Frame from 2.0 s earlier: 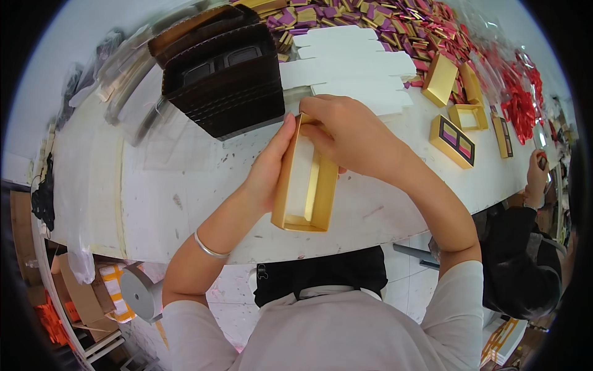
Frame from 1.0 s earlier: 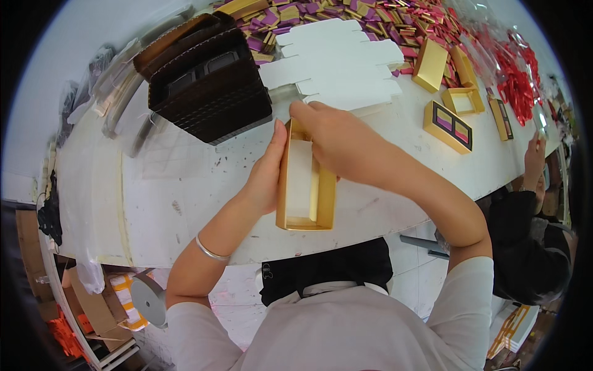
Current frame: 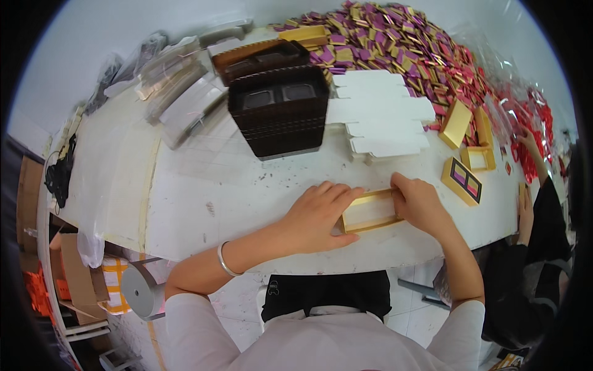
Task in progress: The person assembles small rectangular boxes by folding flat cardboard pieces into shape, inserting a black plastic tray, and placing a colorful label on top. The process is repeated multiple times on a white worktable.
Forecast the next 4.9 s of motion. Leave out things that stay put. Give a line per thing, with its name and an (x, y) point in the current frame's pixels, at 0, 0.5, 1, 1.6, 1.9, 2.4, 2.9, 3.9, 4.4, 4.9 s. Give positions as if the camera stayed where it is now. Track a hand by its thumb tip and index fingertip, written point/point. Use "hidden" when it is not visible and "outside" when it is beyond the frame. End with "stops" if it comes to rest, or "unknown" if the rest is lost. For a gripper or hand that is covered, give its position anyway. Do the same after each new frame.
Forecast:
gold cardboard box: (371, 211) (372, 204) (372, 206) (364, 211) (375, 210) (362, 224) (361, 224) (364, 203) stops
dark plastic tray: (278, 91) (277, 93) (273, 86) (401, 213) (379, 208) (364, 221) (363, 222) (365, 201) stops
left hand: (351, 236)/(361, 192) (350, 228)/(355, 182) (346, 227)/(353, 186) (345, 231)/(361, 179) (342, 230)/(359, 190) (336, 237)/(358, 190) (331, 238)/(357, 192) (348, 227)/(346, 179) (348, 228)/(346, 183) (346, 229)/(345, 185)
right hand: (394, 194)/(393, 185) (322, 100)/(318, 95) (314, 92)/(309, 87) (417, 182)/(416, 186) (396, 207)/(397, 180) (392, 257)/(384, 226) (402, 240)/(389, 228) (451, 117)/(449, 107) (395, 70)/(388, 58) (395, 80)/(389, 73)

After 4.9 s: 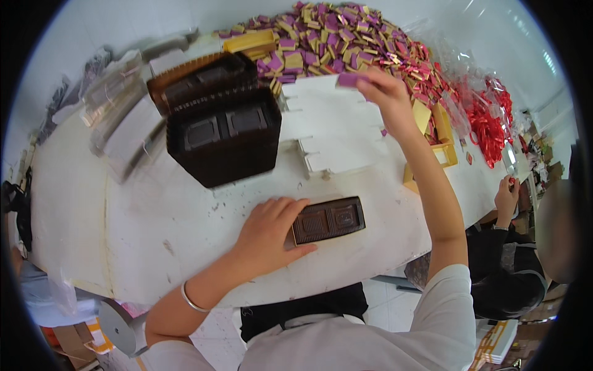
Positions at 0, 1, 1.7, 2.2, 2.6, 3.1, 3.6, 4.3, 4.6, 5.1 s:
gold cardboard box: (328, 221) (321, 227) (329, 224) (329, 223) (332, 225) (332, 226) (414, 197) (440, 176) stops
dark plastic tray: (328, 220) (321, 226) (331, 223) (332, 222) (334, 224) (333, 225) (417, 195) (444, 173) stops
purple and gold chocolate square: (350, 81) (312, 225) (314, 225) (314, 225) (318, 228) (317, 227) (410, 192) (438, 170) stops
pink and gold chocolate square: hidden hidden hidden (402, 168) (355, 222) (347, 221) (427, 201) (450, 177) stops
white and gold foldable cardboard box: hidden hidden hidden hidden hidden hidden hidden (337, 120) (337, 118) (384, 227)
left hand: (312, 248)/(306, 203) (314, 250)/(309, 206) (311, 250)/(307, 204) (309, 249)/(307, 204) (315, 252)/(312, 207) (314, 251)/(313, 208) (307, 242)/(308, 218) (201, 139)/(190, 117) (228, 144)/(215, 99) (230, 109)/(195, 111)
right hand: (356, 86)/(348, 78) (323, 229)/(322, 222) (396, 110)/(393, 111) (412, 161)/(409, 137) (358, 233)/(355, 219) (344, 225)/(347, 212) (418, 217)/(425, 195) (358, 164)/(353, 145) (365, 160)/(358, 148) (404, 259)/(415, 257)

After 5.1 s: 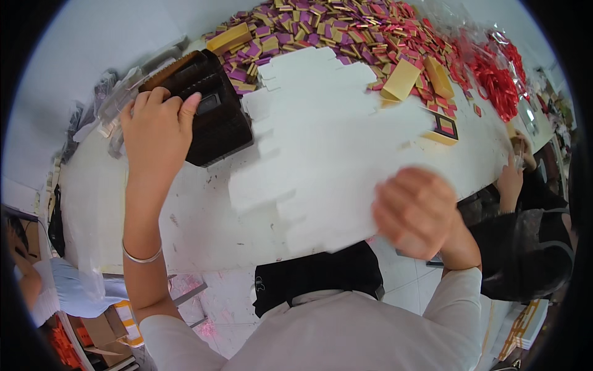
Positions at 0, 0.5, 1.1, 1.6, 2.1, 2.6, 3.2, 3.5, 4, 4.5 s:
white and gold foldable cardboard box: (329, 167) (317, 200) (310, 208) (310, 224) (306, 222) (306, 219) (315, 215) (319, 213) (326, 214) (327, 213)
left hand: (196, 97)/(175, 105) (310, 258)/(320, 234) (305, 234)/(301, 232) (284, 230)/(286, 212) (292, 204)/(305, 186) (297, 210)/(310, 199) (308, 248)/(301, 228) (316, 253)/(307, 228) (314, 259)/(320, 250) (331, 254)/(332, 251)
right hand: (377, 208)/(383, 202) (328, 235)/(323, 224) (335, 229)/(332, 223) (325, 270)/(314, 248) (322, 236)/(321, 225) (325, 233)/(320, 229) (336, 216)/(338, 204) (327, 257)/(323, 244) (346, 256)/(354, 244) (358, 257)/(342, 245)

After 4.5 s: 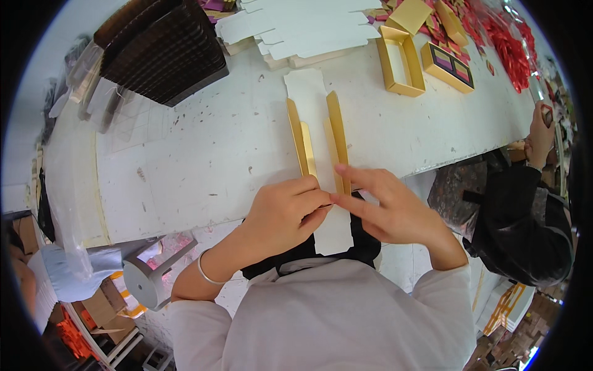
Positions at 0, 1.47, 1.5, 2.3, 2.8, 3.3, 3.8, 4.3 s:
white and gold foldable cardboard box: (321, 153) (329, 149) (332, 149) (303, 143) (298, 136) (297, 143) (291, 134) (292, 131)
left hand: (325, 206)/(327, 203) (294, 205)/(310, 200) (289, 203)/(306, 199) (299, 199)/(292, 176) (300, 189)/(295, 181) (304, 194)/(302, 192) (303, 182)/(301, 154) (297, 171)/(298, 135)
right hand: (358, 210)/(339, 195) (341, 208)/(336, 193) (343, 207)/(336, 190) (363, 179)/(332, 165) (328, 180)/(333, 172) (328, 200)/(316, 186) (321, 188)/(314, 171) (319, 179)/(313, 163)

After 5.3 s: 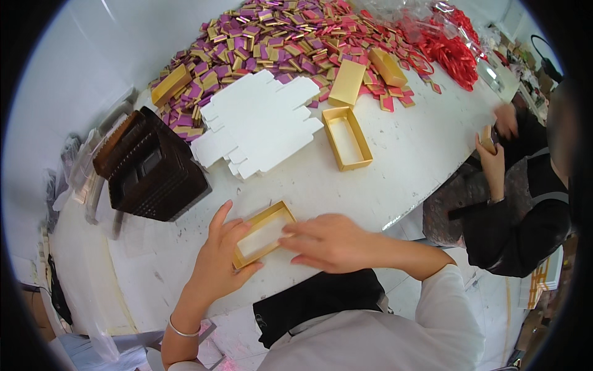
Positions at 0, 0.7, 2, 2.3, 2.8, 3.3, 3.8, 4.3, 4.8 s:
white and gold foldable cardboard box: (263, 235) (272, 223) (280, 225) (272, 239) (271, 244) (275, 222) stops
dark plastic tray: (148, 165) (148, 165) (272, 226) (272, 236) (272, 241) (275, 221) (272, 224) stops
purple and gold chocolate square: hidden hidden hidden hidden hidden hidden (303, 63) (281, 191) (258, 215)
left hand: (264, 267)/(250, 228) (269, 257)/(254, 214) (264, 255)/(253, 204) (265, 259)/(257, 212) (262, 264)/(253, 218) (268, 249)/(247, 213) (263, 253)/(246, 214) (268, 252)/(248, 209) (273, 250)/(249, 209)
right hand: (299, 253)/(291, 239) (194, 143)/(176, 107) (319, 225)/(297, 206) (325, 230)/(298, 228) (331, 263)/(298, 239) (327, 78)/(323, 64) (308, 68)/(306, 62) (287, 180)/(281, 168) (284, 231)/(265, 212)

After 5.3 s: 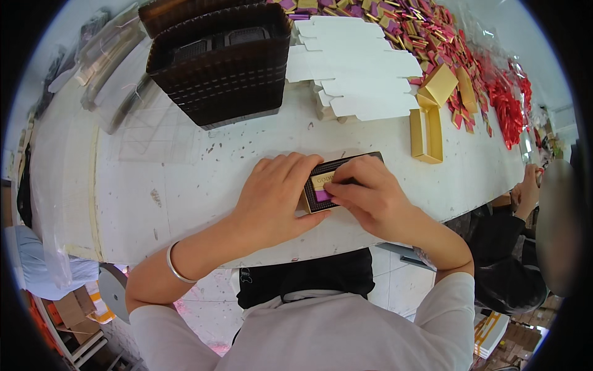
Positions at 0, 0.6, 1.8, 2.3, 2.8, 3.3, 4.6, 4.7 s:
white and gold foldable cardboard box: (341, 183) (340, 183) (346, 183) (348, 186) (353, 189) (362, 192) (538, 177) (538, 177)
dark plastic tray: (341, 181) (341, 181) (348, 182) (349, 185) (354, 186) (363, 190) (541, 176) (541, 176)
purple and gold chocolate square: (324, 186) (325, 184) (321, 183) (331, 185) (339, 186) (352, 189) (541, 177) (541, 177)
pink and gold chocolate square: hidden hidden hidden (414, 173) (363, 187) (366, 187) (548, 180) (548, 180)
gold cardboard box: (426, 133) (426, 133) (426, 133) (426, 133) (426, 133) (426, 133) (350, 172) (332, 170)
left hand: (321, 212)/(318, 163) (315, 214)/(321, 160) (329, 227)/(342, 185) (316, 213)/(339, 163) (317, 214)/(345, 162) (318, 214)/(346, 165) (333, 217)/(329, 166) (324, 207)/(318, 163)
right hand: (334, 203)/(336, 196) (372, 184)/(370, 164) (412, 59)/(413, 54) (431, 176)/(418, 161) (359, 192)/(368, 181) (351, 191)/(354, 183) (359, 184)/(365, 148) (343, 88)/(344, 37)

